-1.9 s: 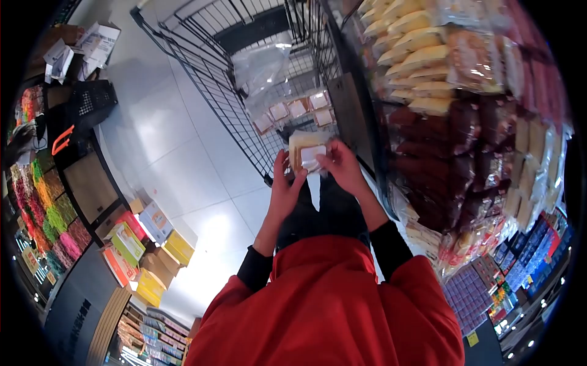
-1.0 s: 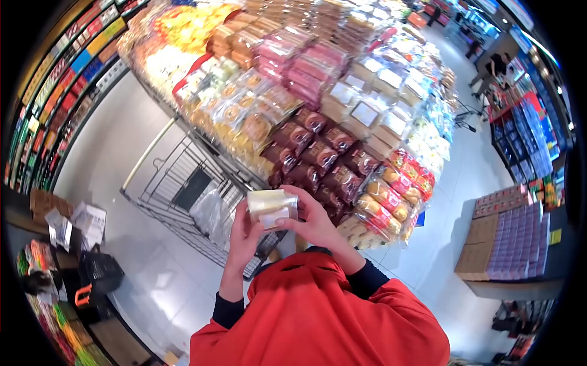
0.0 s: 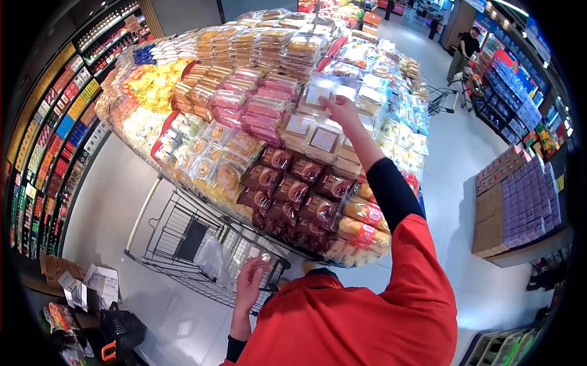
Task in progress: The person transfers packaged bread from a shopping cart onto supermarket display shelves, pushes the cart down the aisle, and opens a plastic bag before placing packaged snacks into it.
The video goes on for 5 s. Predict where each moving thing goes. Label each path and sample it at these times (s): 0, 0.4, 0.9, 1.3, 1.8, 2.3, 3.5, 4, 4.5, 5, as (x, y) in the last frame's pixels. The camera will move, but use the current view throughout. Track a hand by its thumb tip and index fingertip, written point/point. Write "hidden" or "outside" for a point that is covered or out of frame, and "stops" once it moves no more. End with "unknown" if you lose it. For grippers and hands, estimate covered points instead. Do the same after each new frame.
packaged square bread with white label: (262, 258) (262, 258) (262, 258) (262, 258) (258, 267) (235, 269) (335, 111) (339, 105) stops
left hand: (261, 269)/(262, 260) (257, 275)/(257, 267) (252, 294)/(249, 296) (267, 305)/(267, 307) (253, 296)/(252, 295) (233, 276)/(227, 271) (327, 128)/(321, 111) (331, 123)/(330, 106) (292, 173)/(292, 161) (258, 301)/(259, 300)
right hand: (321, 100)/(330, 101) (318, 100)/(330, 104) (241, 253)/(242, 254) (267, 262)/(269, 266) (264, 269)/(264, 272) (250, 279)/(253, 281) (348, 118)/(360, 108) (344, 111)/(353, 109) (320, 154)/(320, 146) (263, 280)/(265, 280)

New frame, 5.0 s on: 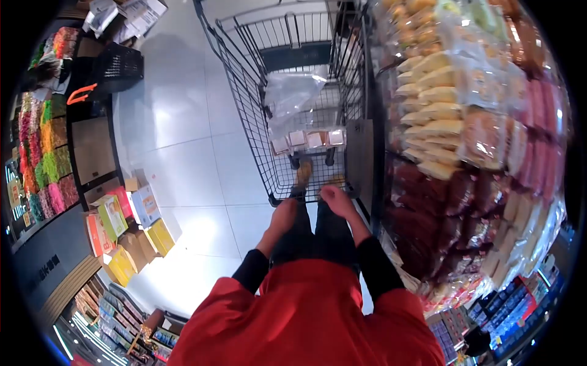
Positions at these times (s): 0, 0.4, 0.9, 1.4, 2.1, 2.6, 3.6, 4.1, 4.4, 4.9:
packaged square bread with white label: (316, 140) (315, 139) (318, 163) (351, 216) (422, 301) (438, 295) (526, 301) (527, 265) hidden hidden
left hand: (295, 206)/(297, 204) (301, 222)/(303, 219) (305, 206)/(306, 200) (338, 221)/(339, 201) (412, 301)/(422, 270) (423, 295)/(428, 269) (440, 307)/(460, 292) (399, 268)/(408, 252) (355, 231)/(353, 227) (299, 230)/(297, 228)
right hand: (324, 191)/(324, 189) (318, 142)/(317, 148) (325, 168)/(325, 176) (351, 245)/(363, 230) (445, 301)/(447, 291) (433, 309)/(454, 281) (522, 307)/(521, 296) (526, 272)/(519, 268) (497, 319)/(500, 313) (328, 172)/(325, 173)

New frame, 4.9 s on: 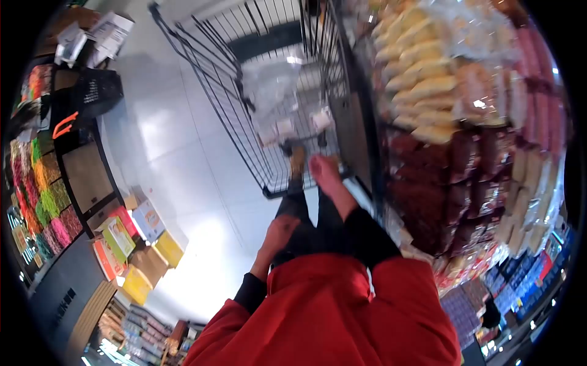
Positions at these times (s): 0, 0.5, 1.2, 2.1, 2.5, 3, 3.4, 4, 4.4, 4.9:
packaged square bread with white label: (321, 120) (320, 123) (332, 172) (446, 238) (488, 232) (545, 169) (545, 163) (536, 156) stops
left hand: (298, 220)/(295, 218) (278, 224)/(278, 218) (328, 190)/(318, 167) (431, 296)/(452, 262) (477, 279)/(506, 253) (547, 205)/(564, 189) (544, 199)/(565, 194) (410, 205)/(408, 197) (282, 206)/(281, 201) (271, 214)/(269, 208)
right hand: (319, 155)/(316, 156) (311, 128)/(313, 136) (332, 197)/(333, 189) (454, 300)/(479, 262) (487, 309)/(513, 297) (552, 218)/(552, 215) (553, 209)/(552, 208) (536, 244)/(540, 238) (297, 153)/(299, 153) (297, 136)/(302, 136)

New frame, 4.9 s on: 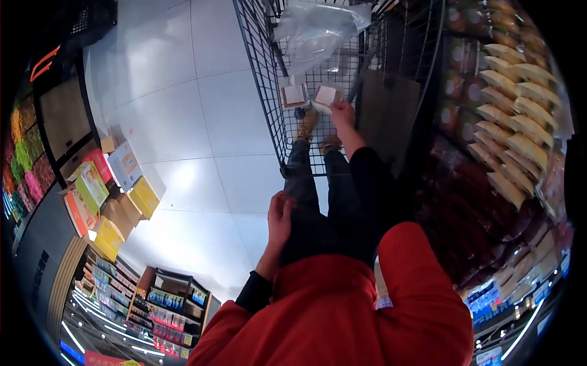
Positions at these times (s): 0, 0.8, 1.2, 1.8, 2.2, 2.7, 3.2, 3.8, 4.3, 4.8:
packaged square bread with white label: (327, 97) (436, 276) (478, 329) (523, 316) (532, 283) (536, 274) (535, 275) (534, 270) stops
left hand: (289, 202)/(287, 192) (438, 291)/(446, 256) (466, 345)/(498, 332) (502, 336)/(522, 327) (519, 292)/(536, 286) (523, 283)/(538, 275) (521, 285)/(536, 285) (515, 305)/(524, 304) (331, 186)/(331, 180) (292, 199)/(293, 193)
right hand: (329, 104)/(335, 106) (432, 301)/(461, 272) (462, 342)/(487, 343) (510, 337)/(514, 322) (519, 304)/(522, 306) (524, 303)/(526, 306) (520, 307)/(524, 308) (504, 333)/(508, 331) (349, 169)/(349, 162) (305, 110)/(311, 109)

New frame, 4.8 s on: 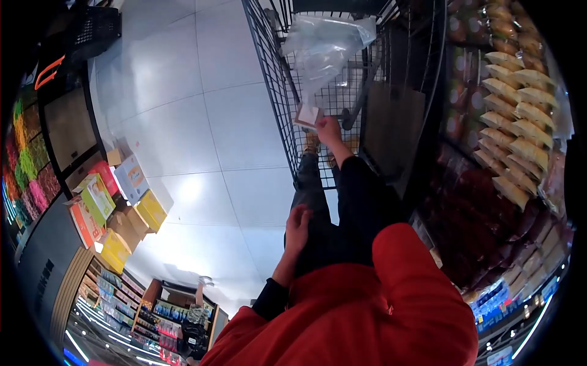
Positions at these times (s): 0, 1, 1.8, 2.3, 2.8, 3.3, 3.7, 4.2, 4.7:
packaged square bread with white label: (308, 115) (474, 303) (518, 308) (526, 287) (524, 282) (524, 282) (524, 282) hidden hidden
wire shopping cart: (330, 64) (330, 64) (330, 64) (330, 64) (330, 64) (330, 64) (330, 64) (330, 64) (332, 45)
left hand: (306, 212)/(306, 206) (465, 313)/(489, 299) (515, 323)/(524, 320) (524, 307)/(530, 307) (521, 310)/(530, 310) (454, 284)/(477, 279) (301, 234)/(295, 217) (221, 214)/(218, 204) (162, 165)/(161, 154)
right hand: (315, 124)/(320, 123) (461, 328)/(469, 328) (506, 333)/(509, 322) (515, 313)/(516, 307) (511, 322)/(513, 317) unknown

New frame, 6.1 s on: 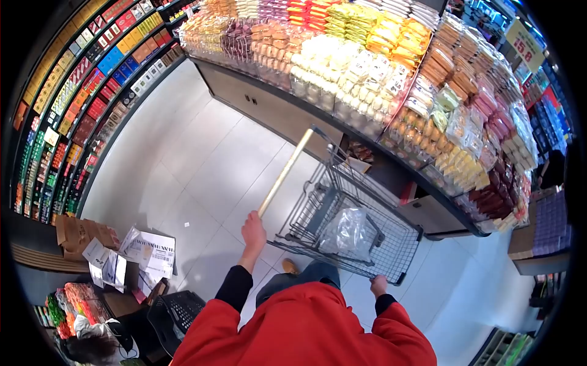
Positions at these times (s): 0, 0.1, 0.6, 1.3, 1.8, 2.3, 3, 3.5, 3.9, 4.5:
wire shopping cart: (344, 221) (335, 218) (281, 186) (241, 143) (230, 131) (230, 125) stops
clear plastic bag: (348, 233) (348, 233) (348, 233) (243, 142) (215, 123) (194, 121) (170, 104) (135, 111) (145, 118) (168, 131)
left hand: (259, 222)/(257, 216) (244, 215)/(241, 210) (192, 180)/(190, 177) (169, 134)/(168, 131) (165, 115)/(165, 111) (163, 109)/(163, 105) (161, 122)/(158, 113) (165, 132)/(168, 130) (168, 127)/(170, 126) (195, 140)/(197, 142)
right hand: (369, 279)/(374, 281) (359, 274)/(365, 276) (311, 220)/(320, 214) (259, 164)/(260, 167) (247, 130)/(246, 133) (220, 124)/(219, 128) (196, 119)/(197, 121) (171, 120)/(175, 120) (185, 148)/(192, 143) (223, 171)/(229, 166)

